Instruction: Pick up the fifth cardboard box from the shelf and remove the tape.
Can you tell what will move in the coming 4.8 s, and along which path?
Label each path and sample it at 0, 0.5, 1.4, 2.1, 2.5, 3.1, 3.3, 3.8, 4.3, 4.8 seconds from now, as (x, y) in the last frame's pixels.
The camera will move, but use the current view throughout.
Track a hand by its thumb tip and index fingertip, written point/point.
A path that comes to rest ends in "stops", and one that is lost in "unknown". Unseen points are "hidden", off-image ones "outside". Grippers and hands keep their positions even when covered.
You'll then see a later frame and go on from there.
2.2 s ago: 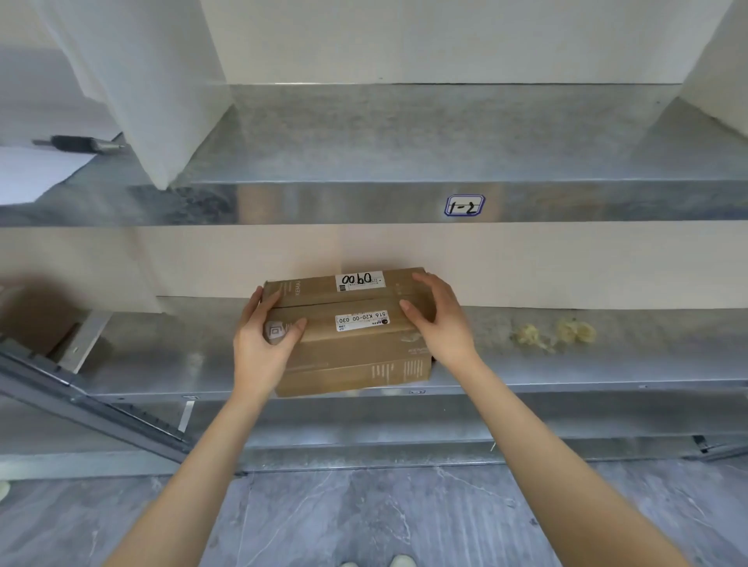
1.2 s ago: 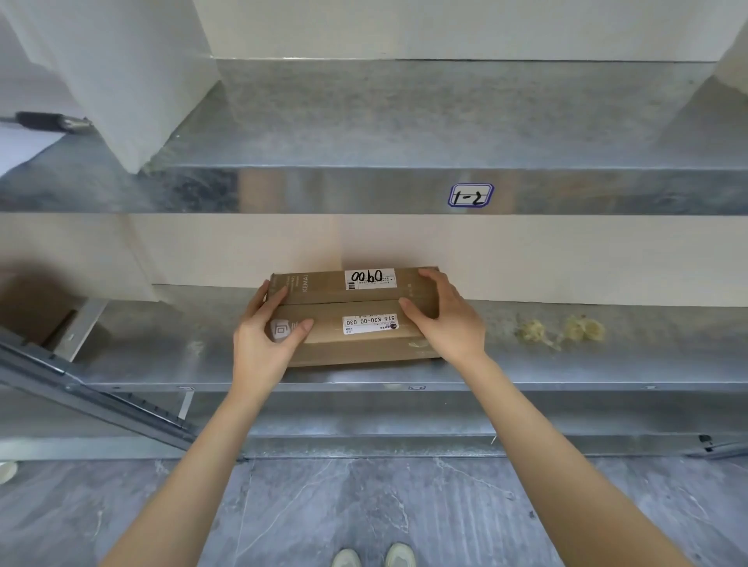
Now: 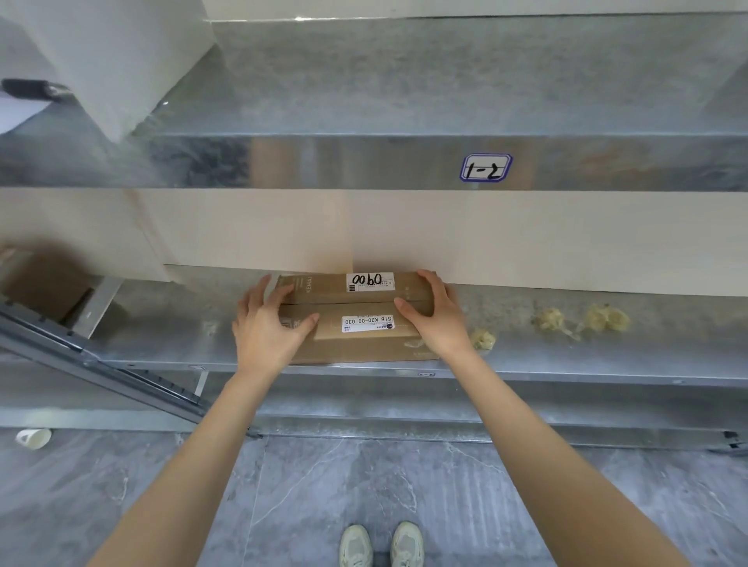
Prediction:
brown cardboard box labeled 0900: (354, 311) (353, 315) (353, 321) stops
left hand: (316, 316)/(293, 289) (392, 298)/(373, 277) (398, 307)/(372, 285) (397, 309)/(373, 285) (395, 307)/(371, 285) (396, 308)/(369, 286) (395, 308)/(370, 286) (395, 309)/(371, 286) stops
right hand: (398, 297)/(418, 270) (401, 303)/(426, 269) (424, 288)/(428, 277) (424, 292)/(432, 279) (420, 292)/(421, 279) (418, 292)/(431, 282) (419, 292)/(446, 282) (420, 291)/(433, 280) (422, 290)/(439, 291) (424, 298)/(457, 310)

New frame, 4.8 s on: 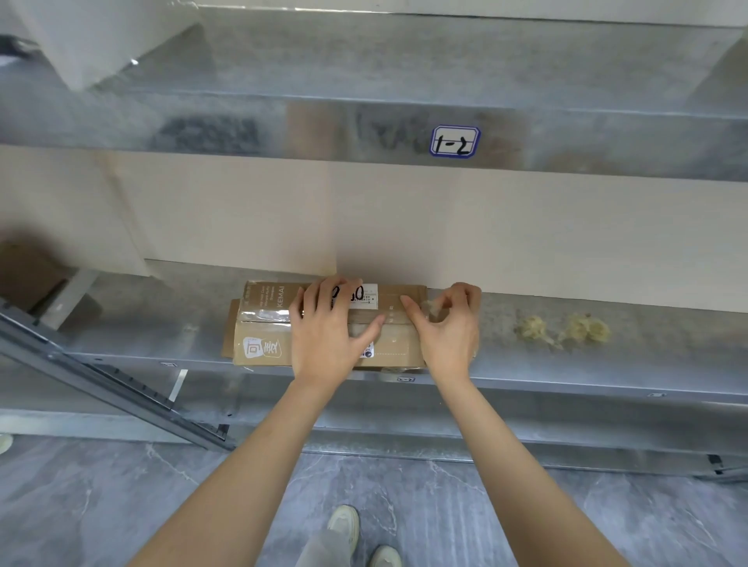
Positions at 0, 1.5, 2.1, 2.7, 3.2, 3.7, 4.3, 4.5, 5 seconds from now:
strip of clear packing tape: (436, 302) (431, 302) (429, 306) (432, 313) (434, 313) (435, 319) (431, 316) (430, 320) (433, 323)
right hand: (404, 297)/(437, 311) (432, 290)/(439, 279) (422, 306)/(427, 302) (435, 313)/(435, 315) (440, 314)/(441, 312) (453, 312)/(454, 312) (434, 313)/(426, 301) (425, 323)/(424, 300) (418, 323)/(422, 296)

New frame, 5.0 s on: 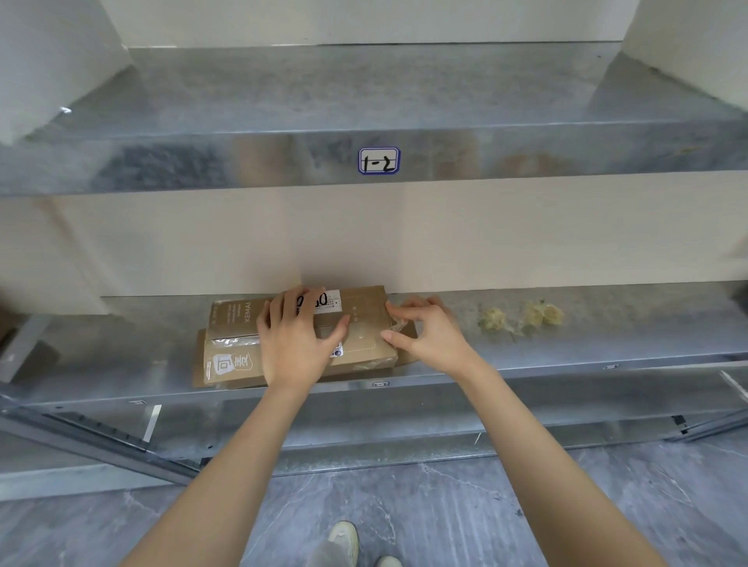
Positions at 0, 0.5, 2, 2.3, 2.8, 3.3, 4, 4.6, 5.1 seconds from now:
strip of clear packing tape: (399, 326) (398, 326) (397, 346) (389, 353) (384, 360) (422, 317) (359, 303) hidden hidden
strip of clear packing tape: hidden hidden hidden hidden hidden hidden hidden (214, 327) (233, 305)
left hand: (341, 315)/(318, 296) (340, 314)/(318, 296) (340, 310)/(319, 294) (341, 310)/(319, 294) (341, 311)/(319, 295) (342, 309)/(321, 294) (285, 322)/(266, 294) (271, 343)/(210, 314) (239, 304)/(242, 294)
right hand: (383, 328)/(385, 302) (380, 337)/(381, 303) (384, 349)/(386, 330) (382, 352)/(403, 351) (371, 363)/(399, 352) (391, 330)/(412, 312) (370, 309)/(349, 297) (272, 309)/(270, 288) (267, 325)/(272, 298)

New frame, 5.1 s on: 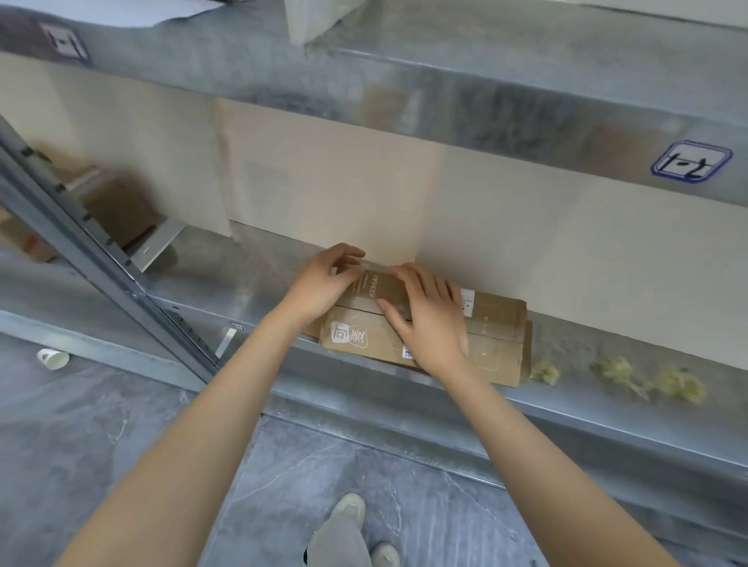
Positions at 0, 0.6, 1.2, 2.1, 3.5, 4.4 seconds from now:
strip of clear packing tape: (356, 267) (335, 276) (336, 276) (336, 289) (336, 287) (331, 291)
left hand: (363, 268)/(366, 259) (325, 253)/(340, 250) (326, 271)/(344, 250) (345, 288)/(336, 279) (329, 280)/(338, 274) (323, 288)/(328, 285)
right hand: (385, 298)/(395, 272) (384, 297)/(396, 273) (385, 293)/(395, 270) (387, 284)/(394, 264) stops

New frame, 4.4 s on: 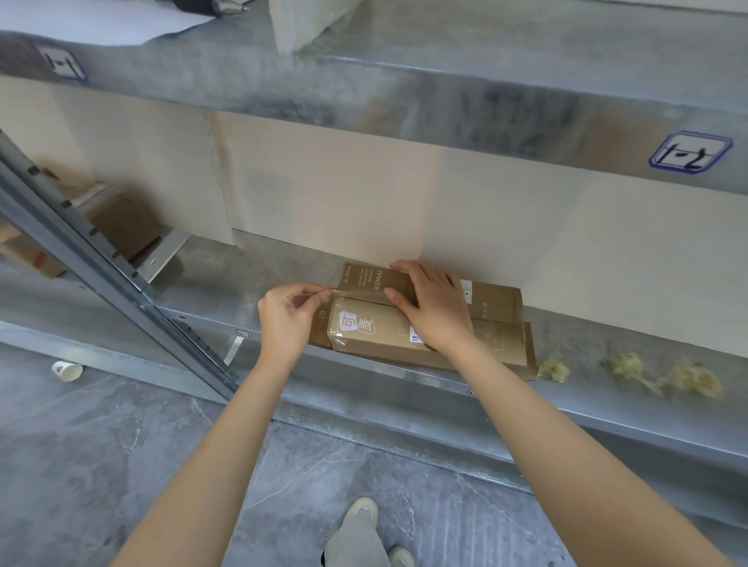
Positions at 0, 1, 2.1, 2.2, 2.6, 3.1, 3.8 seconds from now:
left hand: (326, 292)/(331, 289) (311, 283)/(321, 281) (341, 286)/(349, 284) (339, 287)/(347, 286) (324, 290)/(341, 286) (310, 299)/(334, 291) (350, 279)/(336, 296)
right hand: (391, 286)/(395, 266) (354, 280)/(355, 258) (362, 283)/(356, 256) (362, 282)/(356, 256) (363, 283)/(356, 257) (363, 284)/(356, 256) (351, 284)/(354, 257)

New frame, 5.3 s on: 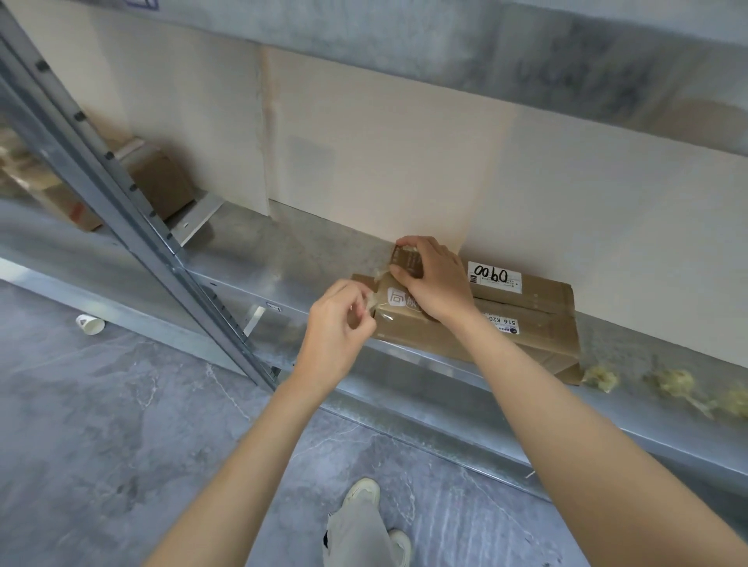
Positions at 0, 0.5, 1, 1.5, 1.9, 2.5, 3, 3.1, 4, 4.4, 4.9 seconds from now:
strip of clear packing tape: hidden hidden hidden hidden (428, 240) (422, 251) (414, 242) (411, 249) (408, 249) (404, 252) (413, 249)
strip of clear packing tape: (373, 306) (365, 329) (381, 314) (375, 321) (392, 260) (415, 253) (409, 241) (408, 250) (398, 257) (396, 254) (408, 250)
left hand: (360, 315)/(355, 321) (347, 342)/(351, 339) (380, 309)/(366, 282) (363, 326)/(369, 323) (398, 268)/(389, 240) (387, 272)/(373, 252) (361, 277)/(376, 271) (361, 278)/(376, 271) (372, 266)/(383, 264) (378, 253)/(388, 249) (390, 242)/(401, 222)
right hand: (392, 265)/(398, 243) (394, 263)/(399, 243) (394, 264)/(398, 243) (393, 264)/(398, 242) (418, 238)/(412, 226) (418, 249)/(408, 240) (411, 255)/(408, 227) (409, 258)/(404, 231) (413, 250)/(404, 231) (412, 247)/(417, 207) (428, 250)/(415, 236)

